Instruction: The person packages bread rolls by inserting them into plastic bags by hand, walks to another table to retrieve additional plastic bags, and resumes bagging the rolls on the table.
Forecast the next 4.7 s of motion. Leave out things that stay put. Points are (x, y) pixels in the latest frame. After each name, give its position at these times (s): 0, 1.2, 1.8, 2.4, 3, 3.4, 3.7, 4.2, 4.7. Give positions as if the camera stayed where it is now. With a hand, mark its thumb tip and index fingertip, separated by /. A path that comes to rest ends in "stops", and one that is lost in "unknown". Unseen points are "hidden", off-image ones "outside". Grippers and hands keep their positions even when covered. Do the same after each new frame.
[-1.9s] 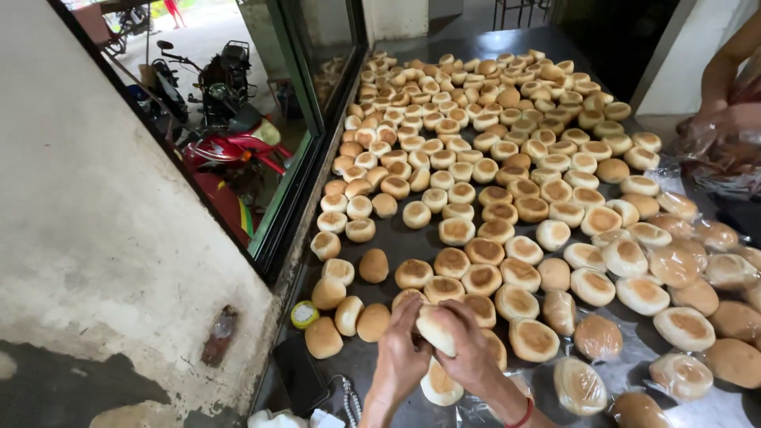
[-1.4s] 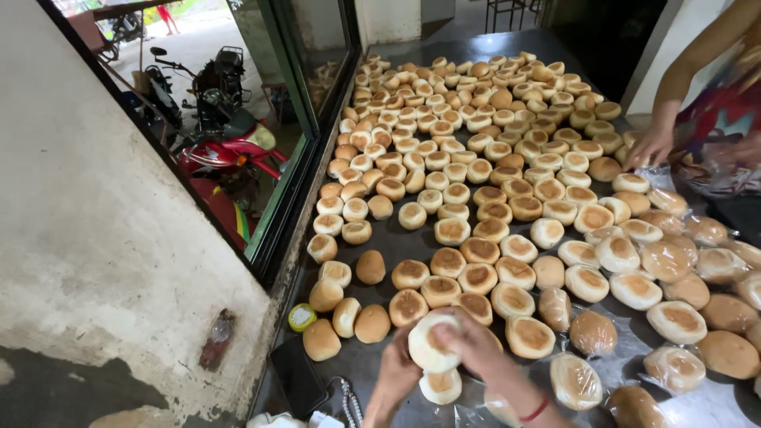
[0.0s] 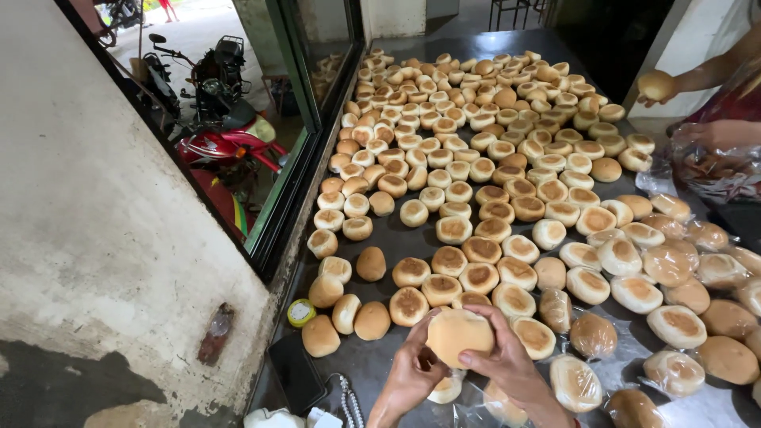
golden bread roll: (460, 336) (448, 344) (453, 348) (458, 351) (468, 388) (467, 369) (478, 363) (547, 337) (739, 335)
small clear plastic bag: hidden hidden hidden (458, 343) (472, 382) (469, 363) (479, 360) (550, 337) (739, 335)
left hand: (449, 365)/(442, 313) (426, 350)/(428, 321) (449, 366)/(461, 335) (426, 336)/(427, 333) (447, 355)/(450, 356) (452, 349)/(453, 336) (454, 347)/(457, 346) (424, 352)/(424, 344) outside
right hand: (458, 359)/(464, 313) (448, 365)/(451, 325) (457, 364)/(447, 335) (465, 340)/(467, 342) (470, 364)/(457, 355) (467, 341)/(463, 340) (462, 353)/(459, 333) (582, 336)/(578, 330) (505, 387)/(506, 381)

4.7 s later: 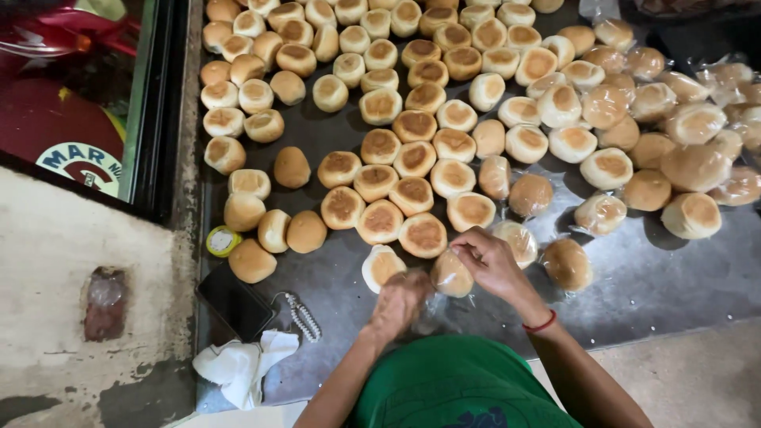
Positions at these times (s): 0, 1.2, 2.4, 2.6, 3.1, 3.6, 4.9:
small clear plastic bag: (428, 314) (402, 237) (398, 234) (402, 237) (409, 245) (401, 248) (364, 250)
left hand: (423, 298)/(429, 289) (380, 234)/(386, 239) (403, 206)/(416, 199) (396, 210)/(407, 203) (382, 203)/(406, 203) (392, 219)/(393, 213) (351, 254)/(354, 239)
right hand: (455, 250)/(455, 244) (428, 246)/(426, 242) (380, 268)/(391, 260) (398, 223)/(401, 226) (398, 202)/(408, 202) (408, 218)/(417, 211) (467, 228)/(458, 193)

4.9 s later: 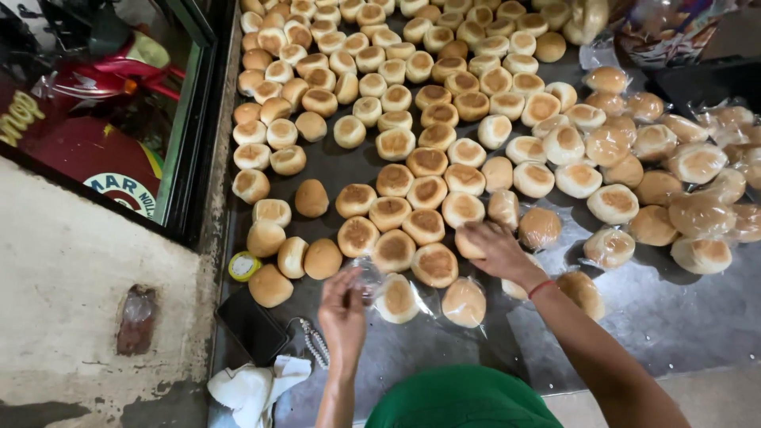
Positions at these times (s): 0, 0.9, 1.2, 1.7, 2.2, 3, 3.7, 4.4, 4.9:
golden bread roll: (472, 241) (438, 243) (427, 250) (410, 269) (391, 290) (430, 304) (403, 275) (579, 214) (579, 214)
small clear plastic bag: (369, 281) (411, 256) (422, 280) (409, 282) (395, 283) (426, 298) (403, 279) (579, 212) (579, 212)
small clear plastic bag: hidden hidden hidden hidden hidden hidden hidden (390, 254) (409, 271)
left hand: (357, 285)/(359, 270) (408, 258)/(410, 219) (411, 265)/(411, 221) (418, 279)/(430, 230) (388, 248)/(390, 239) (414, 275)/(408, 270) (386, 246)/(390, 243) (388, 274)/(390, 265) (381, 255)/(387, 245)
right hand: (471, 260)/(461, 225) (430, 260)/(446, 207) (427, 267)/(418, 224) (428, 249)/(419, 235) (428, 253)/(428, 256) (414, 259)/(409, 258) (421, 261)/(420, 257) (428, 246)/(430, 213) (422, 254)/(413, 213)

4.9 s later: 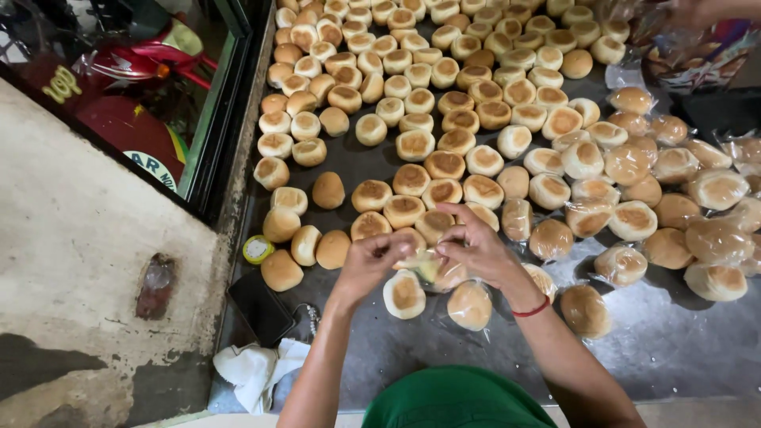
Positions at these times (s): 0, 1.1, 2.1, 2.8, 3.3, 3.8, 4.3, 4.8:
golden bread roll: (480, 218) (488, 207) (429, 225) (425, 248) (407, 245) (410, 268) (413, 218) (416, 295)
small clear plastic bag: (426, 264) (386, 272) (403, 256) (419, 254) (407, 244) (413, 259) (413, 227) (420, 293)
left hand: (400, 246)/(407, 237) (372, 274)/(384, 263) (402, 251)/(400, 213) (413, 259)/(413, 216) (389, 262)/(398, 216) (399, 245)/(401, 235) (403, 249)/(406, 246) (411, 268)/(414, 260)
right hand: (440, 249)/(436, 209) (482, 231)/(480, 196) (433, 240)/(446, 199) (430, 266)/(419, 229) (426, 247)/(427, 234) (439, 242)/(447, 245) (420, 268)/(421, 265) (426, 258)/(423, 260)

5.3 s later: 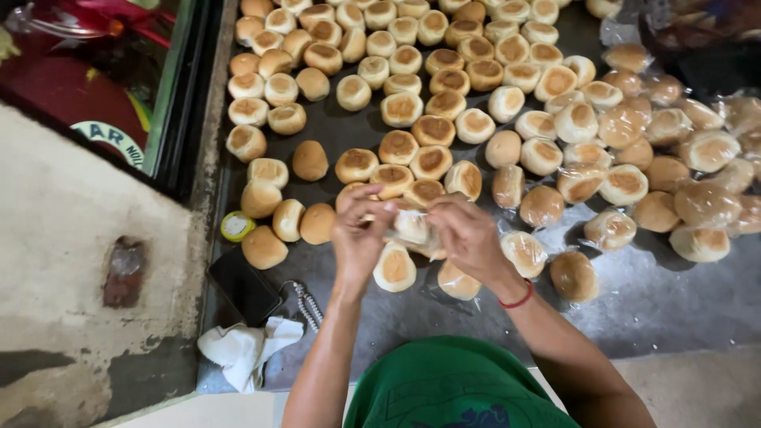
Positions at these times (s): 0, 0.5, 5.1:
golden bread roll: (411, 227) (665, 108) hidden
small clear plastic bag: (411, 227) (665, 108) hidden
left hand: (397, 209)/(398, 207) (390, 289)/(362, 259) outside
right hand: (428, 222)/(429, 216) (577, 199)/(583, 192) outside

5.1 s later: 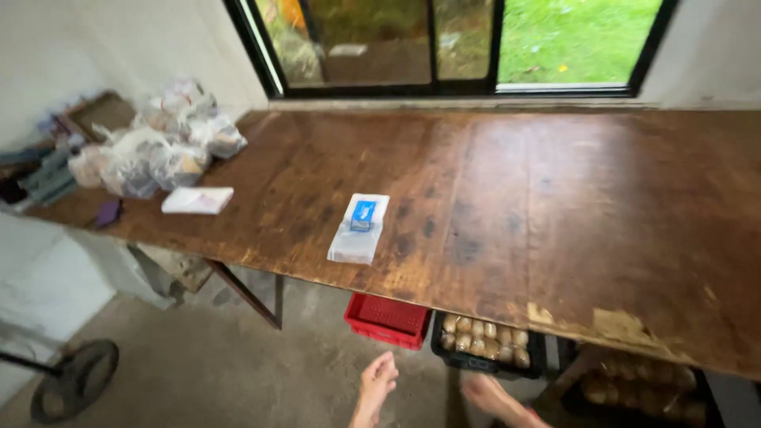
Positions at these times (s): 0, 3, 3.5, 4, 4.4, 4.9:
plastic bag pack with blue label: (359, 227) (511, 413) outside hidden hidden hidden
right hand: (464, 387)/(468, 388) outside outside outside unknown

